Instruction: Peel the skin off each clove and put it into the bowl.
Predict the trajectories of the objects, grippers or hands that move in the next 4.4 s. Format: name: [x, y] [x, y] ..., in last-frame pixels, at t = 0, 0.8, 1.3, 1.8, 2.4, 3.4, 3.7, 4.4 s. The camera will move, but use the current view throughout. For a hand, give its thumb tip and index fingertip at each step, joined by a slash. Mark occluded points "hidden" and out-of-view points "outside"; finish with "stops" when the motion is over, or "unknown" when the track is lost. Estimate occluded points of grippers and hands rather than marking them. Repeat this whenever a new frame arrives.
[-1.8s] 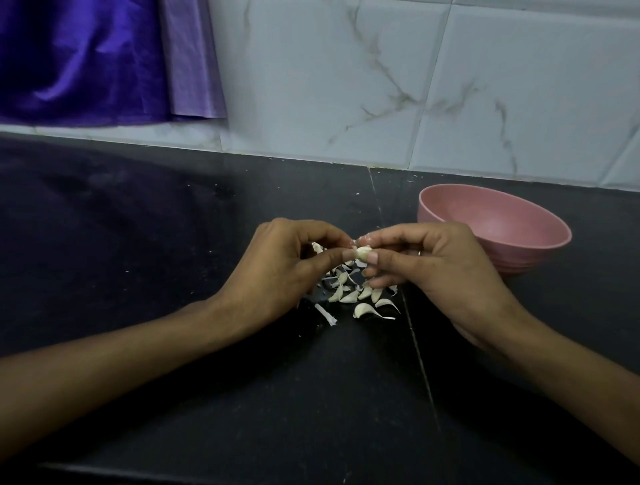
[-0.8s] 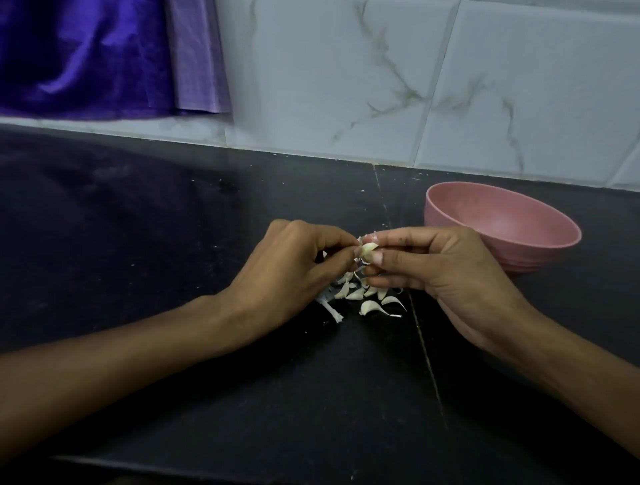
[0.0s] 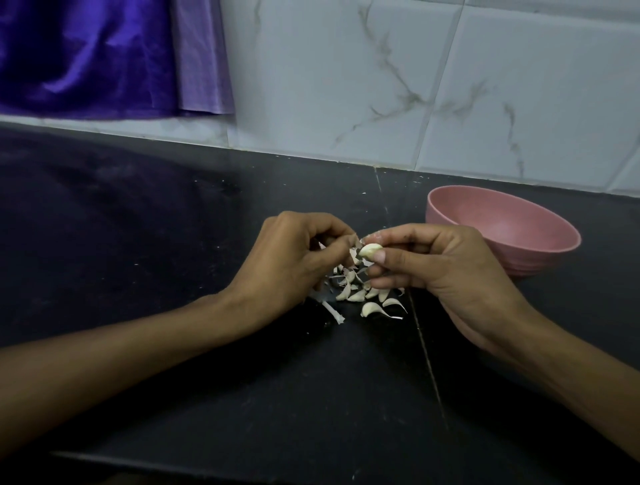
small pale garlic clove: [370, 250] [377, 240] [368, 249] [369, 251] [377, 240] [370, 255] [372, 253] [368, 237]
left hand: [354, 237]/[357, 248] [353, 237]/[362, 224] [370, 242]/[359, 240] [367, 243]/[358, 245] [369, 248]/[357, 245] [365, 261]/[368, 252] [368, 258]/[367, 255] [360, 238]/[362, 238]
right hand: [375, 258]/[365, 245] [376, 257]/[367, 241] [373, 262]/[364, 252] [375, 264]/[362, 252] [383, 248]/[370, 240] [378, 263]/[397, 235] [378, 261]/[400, 235] [378, 252]/[372, 245]

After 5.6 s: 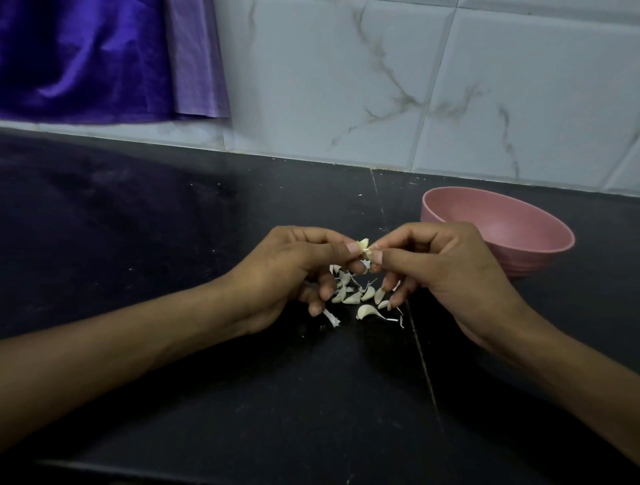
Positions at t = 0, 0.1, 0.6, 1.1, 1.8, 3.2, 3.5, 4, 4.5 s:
left hand: [357, 254]/[362, 261] [357, 253]/[365, 262] [356, 252]/[365, 262] [362, 255]/[368, 263] [360, 241]/[360, 250] [363, 252]/[356, 255] [359, 251]/[357, 255] [355, 248]/[363, 253] [358, 253]/[356, 254]
right hand: [370, 254]/[368, 257] [370, 253]/[367, 256] [367, 259]/[363, 262] [367, 264]/[362, 262] [370, 268]/[362, 266] [376, 247]/[369, 250] [378, 242]/[369, 245] [382, 235]/[372, 240] [372, 247]/[363, 253]

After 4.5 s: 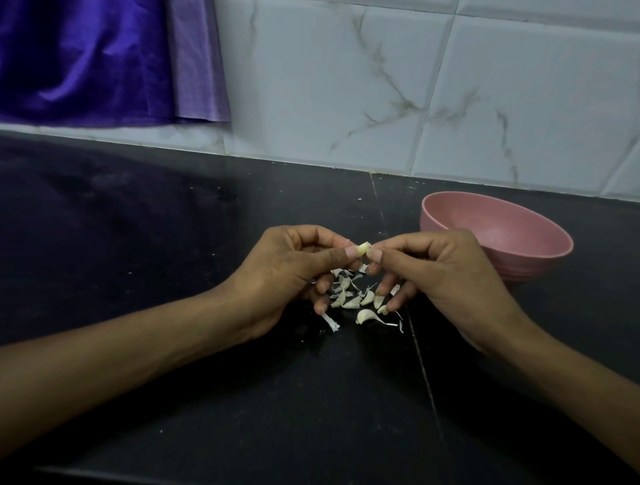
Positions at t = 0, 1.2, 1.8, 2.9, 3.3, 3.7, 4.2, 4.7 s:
small pale garlic clove: [363, 248] [359, 244] [367, 249] [356, 237] [363, 245] [364, 250] [362, 253] [363, 256]
left hand: [358, 257]/[356, 258] [356, 252]/[364, 259] [361, 256]/[370, 266] [352, 244]/[358, 252] [356, 245]/[358, 258] [354, 240]/[360, 264] [358, 248]/[355, 259] [359, 247]/[356, 262]
right hand: [371, 252]/[363, 257] [378, 242]/[372, 249] [377, 255]/[380, 244] [370, 260]/[373, 247] [374, 258]/[365, 228] [372, 258]/[366, 245] [369, 266]/[366, 251] [366, 265]/[367, 252]

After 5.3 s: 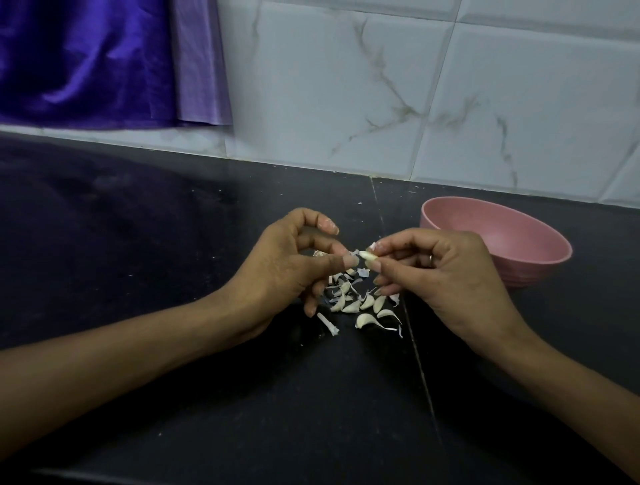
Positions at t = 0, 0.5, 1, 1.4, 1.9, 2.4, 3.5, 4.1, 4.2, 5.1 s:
small pale garlic clove: [367, 256] [364, 255] [361, 257] [363, 258] [361, 257] [357, 243] [359, 243] [375, 250] [375, 249] [366, 258]
left hand: [356, 255]/[341, 239] [361, 257]/[349, 252] [360, 254]/[347, 254] [360, 252]/[349, 258] [364, 268]/[358, 251] [351, 244]/[345, 250] [354, 242]/[347, 251] [357, 249]/[359, 254] [357, 248]/[363, 238] [363, 257]/[355, 251]
right hand: [371, 265]/[371, 254] [368, 268]/[367, 253] [364, 271]/[361, 257] [365, 269]/[365, 257] [369, 264]/[364, 255] [378, 252]/[374, 249] [378, 249]/[367, 255] [370, 258]/[369, 254] stops

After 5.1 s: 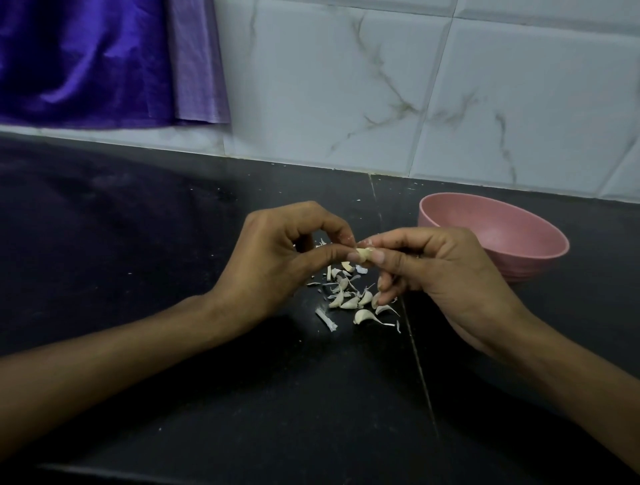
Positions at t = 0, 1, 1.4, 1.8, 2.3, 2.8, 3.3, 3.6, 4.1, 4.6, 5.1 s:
small pale garlic clove: [363, 254] [368, 242] [370, 240] [366, 246] [384, 226] [369, 249] [407, 246] [522, 193] hidden hidden hidden
garlic clove with long thin tail: [364, 315] [364, 315] [364, 315] [364, 315] [364, 315] [364, 315] [364, 315] [364, 315] [364, 315] [366, 315] [361, 274]
left hand: [360, 254]/[352, 247] [361, 248]/[349, 245] [357, 242]/[348, 242] [359, 249]/[349, 248] [354, 251]/[342, 250] [337, 251]/[341, 246] [356, 235]/[362, 222] [450, 234]/[462, 207] [367, 269]/[381, 254] [348, 269]/[365, 268] [362, 248]/[368, 249]
right hand: [370, 257]/[357, 251] [374, 249]/[353, 245] [373, 249]/[354, 244] [371, 250]/[346, 251] [380, 232]/[365, 237] [374, 252]/[362, 240] [408, 250]/[412, 239] [515, 201]/[524, 184] [434, 249]/[449, 262] [370, 312]/[357, 301] [367, 282]/[367, 272]

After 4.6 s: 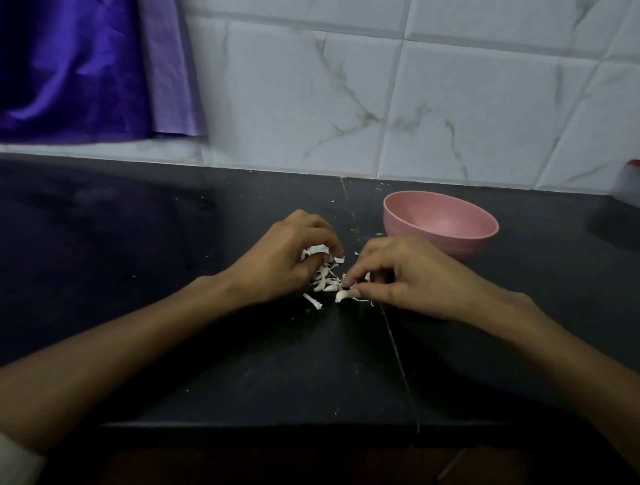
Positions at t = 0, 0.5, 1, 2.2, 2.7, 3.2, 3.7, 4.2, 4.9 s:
garlic clove with long thin tail: [345, 294] [339, 261] [341, 242] [345, 250] [348, 242] [350, 228] [348, 232] [341, 236] [338, 246]
left hand: [328, 258]/[342, 256] [339, 239]/[343, 240] [336, 234]/[336, 235] [345, 238]/[339, 237] [340, 233]/[337, 234] [339, 230]/[330, 228] [355, 243]/[342, 233] [340, 233]/[323, 207] [330, 240]/[309, 228]
right hand: [348, 291]/[337, 283] [344, 267]/[343, 259] [346, 245]/[339, 233] [350, 253]/[331, 249] [353, 247]/[330, 246] [355, 231]/[335, 231] [354, 236]/[335, 237] [349, 242]/[330, 244] [343, 248]/[333, 250]

